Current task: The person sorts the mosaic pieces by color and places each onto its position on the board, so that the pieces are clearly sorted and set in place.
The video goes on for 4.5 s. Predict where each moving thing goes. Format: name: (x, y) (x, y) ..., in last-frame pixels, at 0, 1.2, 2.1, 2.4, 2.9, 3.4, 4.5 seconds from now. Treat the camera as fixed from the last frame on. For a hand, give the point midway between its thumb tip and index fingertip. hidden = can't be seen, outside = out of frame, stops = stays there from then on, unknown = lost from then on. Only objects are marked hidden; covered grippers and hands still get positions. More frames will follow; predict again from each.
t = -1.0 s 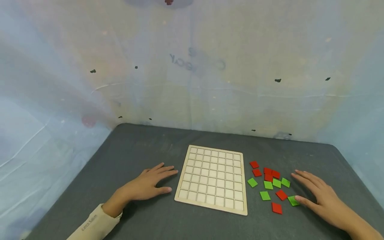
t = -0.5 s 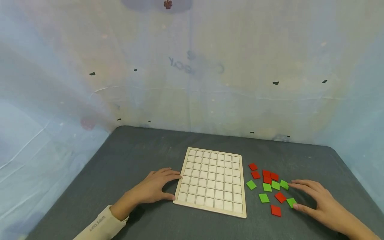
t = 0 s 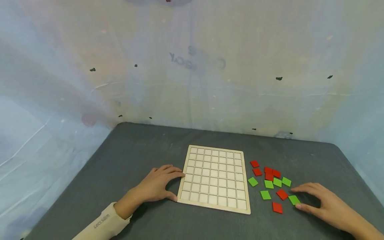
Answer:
green square tile: (294, 200) (296, 202) (296, 195) (289, 190) (271, 185) (263, 184) (230, 167)
right hand: (291, 201) (294, 205) (292, 198) (286, 193) (268, 189) (259, 187) (227, 170)

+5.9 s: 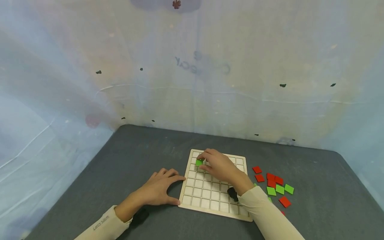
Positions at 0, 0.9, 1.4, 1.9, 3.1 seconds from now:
green square tile: (199, 163) (195, 166) stops
right hand: (196, 165) (190, 169) (189, 169) (189, 169) (208, 174)

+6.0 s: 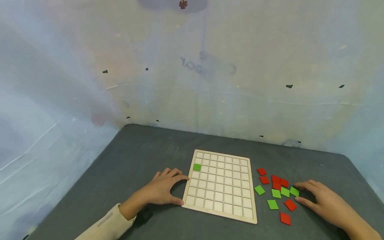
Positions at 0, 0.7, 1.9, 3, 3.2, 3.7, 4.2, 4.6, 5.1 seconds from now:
green square tile: (295, 191) (294, 191) (299, 189) (290, 189) (287, 189) (280, 190) (276, 189) (273, 188) (266, 184)
right hand: (292, 195) (292, 196) (296, 192) (287, 191) (284, 192) (277, 192) (273, 192) (269, 192) (263, 187)

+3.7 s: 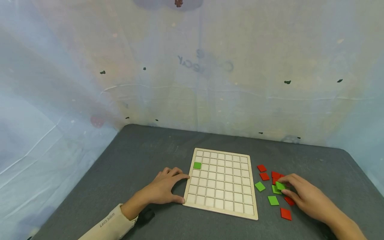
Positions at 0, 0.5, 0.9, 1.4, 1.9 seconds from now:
green square tile: (280, 186) (276, 186) (273, 185) (266, 180) (253, 174)
right hand: (277, 188) (273, 188) (270, 188) (263, 184) (250, 177)

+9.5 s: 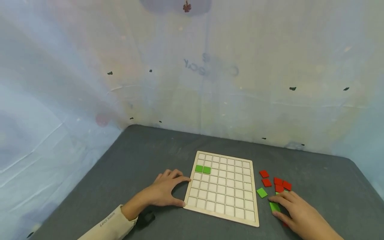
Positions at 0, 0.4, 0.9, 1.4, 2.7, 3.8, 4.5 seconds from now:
green square tile: (275, 207) (274, 207) (274, 206) (274, 207) (274, 204) (275, 199) (272, 199)
right hand: (267, 210) (268, 209) (268, 210) (270, 209) (270, 207) (272, 202) (269, 202)

